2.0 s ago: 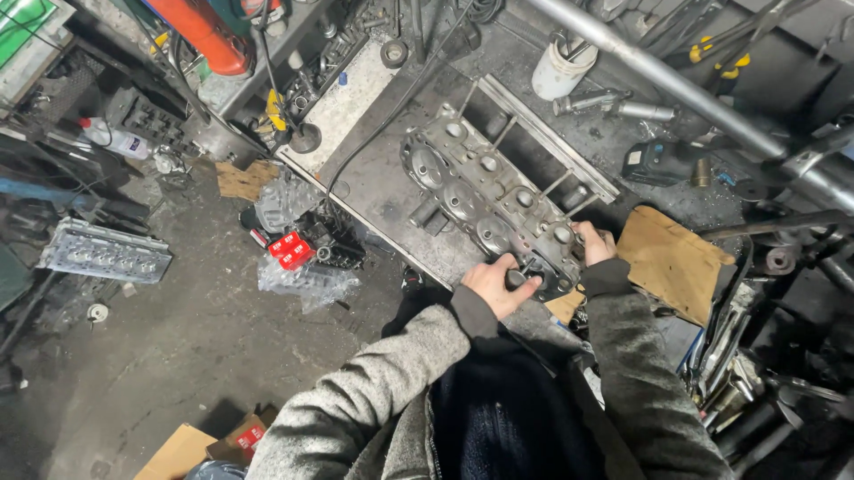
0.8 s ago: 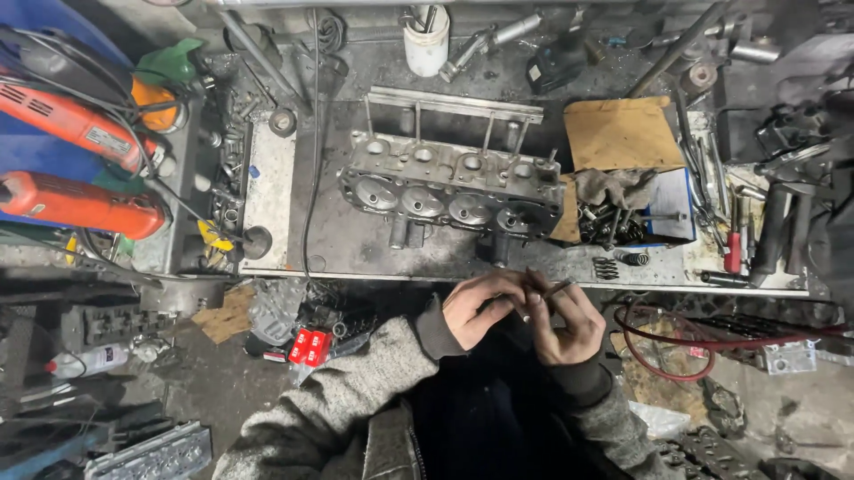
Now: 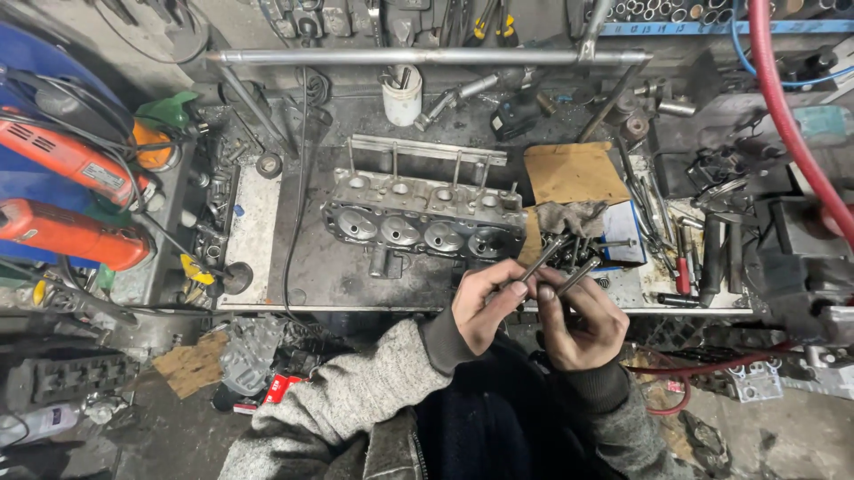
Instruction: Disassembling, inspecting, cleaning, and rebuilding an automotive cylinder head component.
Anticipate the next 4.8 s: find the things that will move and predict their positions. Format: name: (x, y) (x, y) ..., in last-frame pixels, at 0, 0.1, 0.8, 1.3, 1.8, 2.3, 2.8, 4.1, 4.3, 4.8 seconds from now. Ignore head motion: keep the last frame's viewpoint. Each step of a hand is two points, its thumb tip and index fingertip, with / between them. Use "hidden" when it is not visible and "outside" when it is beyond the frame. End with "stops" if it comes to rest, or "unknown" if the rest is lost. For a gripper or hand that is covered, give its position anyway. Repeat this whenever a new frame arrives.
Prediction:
steel engine valve: (536, 264) (547, 261) (582, 263) (579, 272) (636, 321) (651, 328) (648, 311) hidden hidden hidden
steel engine valve: (574, 279) (589, 275) (628, 271) (612, 274) (669, 337) (669, 313) (677, 310) hidden hidden hidden
left hand: (524, 289)/(533, 294) (532, 285)/(544, 291) (563, 296)/(577, 304) (557, 302)/(570, 299) (630, 321)/(633, 313) (639, 331)/(639, 326) (646, 324)/(638, 310) (457, 267)/(433, 250) (458, 258)/(424, 247) (451, 286)/(438, 283)
right hand: (546, 286)/(547, 267) (558, 284)/(558, 266) (591, 289)/(583, 271) (585, 294)/(580, 278) (658, 330)/(664, 330) (660, 310)/(656, 306) (681, 325)/(674, 301) (442, 184)/(443, 195) (441, 186)/(442, 196) (423, 179)/(417, 192)

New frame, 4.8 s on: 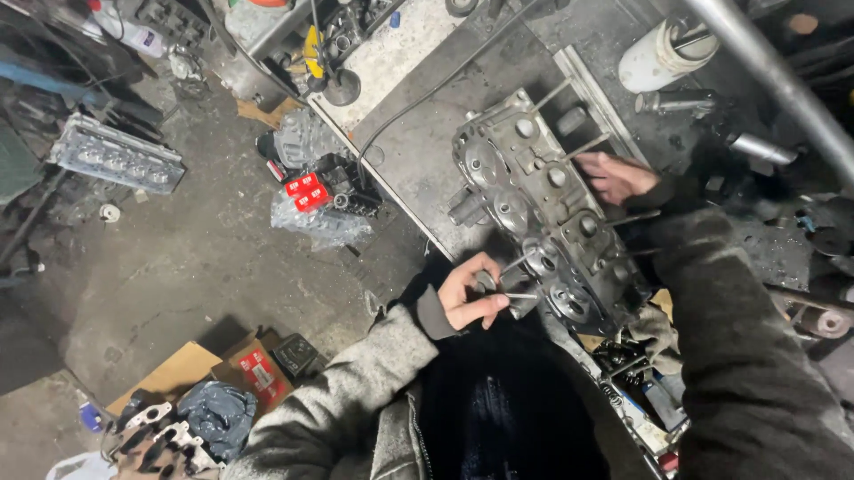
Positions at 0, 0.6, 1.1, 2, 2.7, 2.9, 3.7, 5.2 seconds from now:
bunch of engine valves: (496, 283) (462, 208) (413, 236) (406, 169) (410, 142) (410, 136) (393, 128) (414, 85)
left hand: (500, 303)/(493, 286) (488, 214)/(474, 194) (438, 238)/(424, 226) (427, 168)/(410, 164) (428, 158)/(423, 141) (417, 158)/(414, 143) (340, 150)/(345, 153) (383, 84)/(390, 72)
right hand: (589, 166)/(568, 166) (559, 163)/(547, 167) (560, 130)/(539, 120) (552, 136)/(556, 132) (544, 133)/(536, 134) (546, 133)/(541, 134) (631, 91)/(617, 79) (405, 88)/(413, 105)

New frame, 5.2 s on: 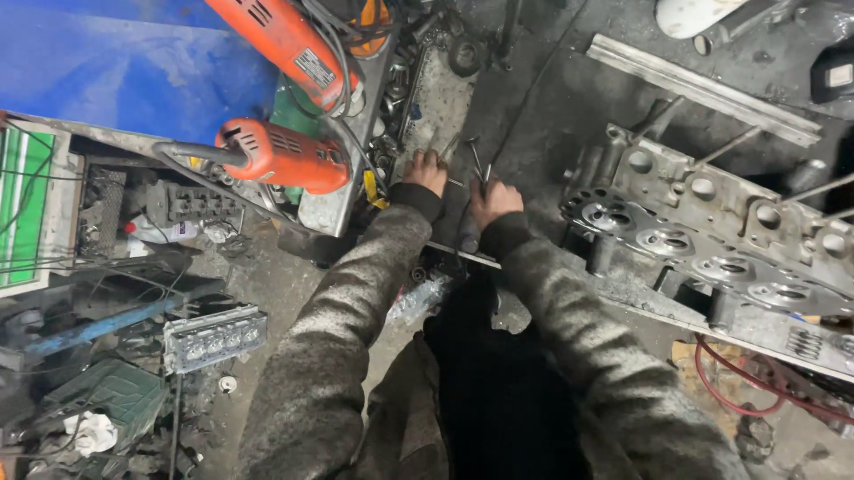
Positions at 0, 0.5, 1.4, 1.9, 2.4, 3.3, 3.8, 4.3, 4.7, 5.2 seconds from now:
metal cylinder head: (721, 233) (721, 233) (721, 233) (721, 233) (721, 233) (721, 233) (721, 233) (721, 233) (721, 233) (672, 249)
bunch of engine valves: (472, 173) (468, 195) outside outside outside outside stops
left hand: (439, 184)/(439, 169) (458, 197)/(447, 196) outside outside outside outside outside outside (692, 305)/(694, 300) (570, 173)/(559, 168)
right hand: (474, 185)/(485, 195) (474, 188)/(480, 200) (838, 475)/(811, 448) outside outside (848, 352)/outside outside outside/(827, 457) outside (795, 283)/(742, 270)

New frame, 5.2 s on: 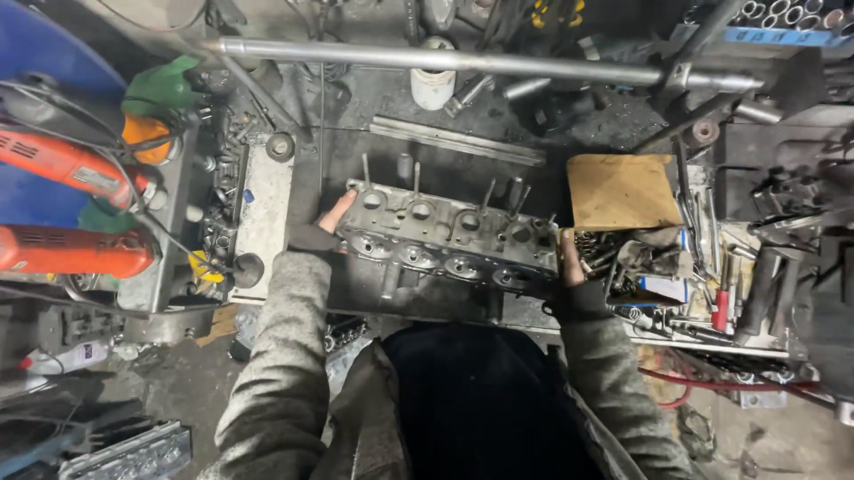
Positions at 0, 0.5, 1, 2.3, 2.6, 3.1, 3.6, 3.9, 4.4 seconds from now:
metal cylinder head: (450, 237) (484, 225) (379, 217) stops
orange and black straight grinder with cord: (113, 131) (113, 131) (113, 131) (168, 74) (158, 41) (298, 11) (440, 164) (434, 261) (352, 367)
left hand: (353, 204)/(360, 204) (377, 194)/(379, 180) (324, 235)/(316, 222) (228, 332)/(230, 322) (226, 322)/(228, 310) (246, 208)/(255, 194) (273, 200)/(277, 144) (279, 332)/(281, 270) outside/(200, 432)
right hand: (567, 233)/(539, 237) (589, 234)/(575, 220) (575, 216)/(584, 216) (75, 92)/(77, 34) (73, 45)/outside outside unknown

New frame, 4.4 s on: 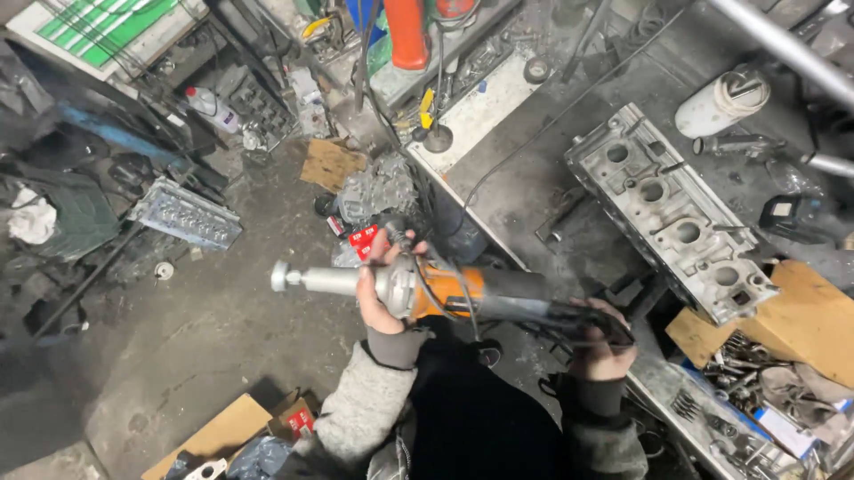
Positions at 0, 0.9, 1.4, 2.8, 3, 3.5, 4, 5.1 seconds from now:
orange and black straight grinder with cord: (467, 293) (436, 262) (420, 225) (369, 254) (372, 256) (381, 267) (355, 278) (187, 218)
left hand: (360, 270)/(385, 233) (387, 236)/(388, 223) (318, 182)/(329, 173) (418, 195)/(386, 195) (424, 198)/(396, 197) (426, 227)/(428, 198) (377, 232)/(374, 216) (81, 159)/(66, 176)
right hand: (589, 324)/(593, 302) (472, 292)/(480, 265) (503, 274)/(512, 260) (464, 279)/(458, 266) (460, 282)/(454, 268) (435, 227)/(429, 200) (432, 223)/(406, 242) unknown

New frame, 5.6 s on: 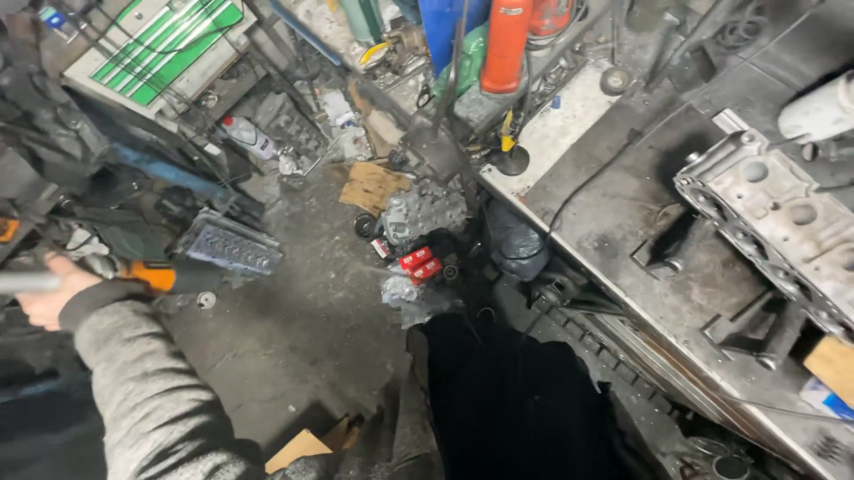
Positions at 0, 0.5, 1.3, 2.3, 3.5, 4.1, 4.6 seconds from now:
orange and black straight grinder with cord: (157, 277) (262, 273) (517, 264) (601, 153) (614, 151) (618, 148) (600, 176)

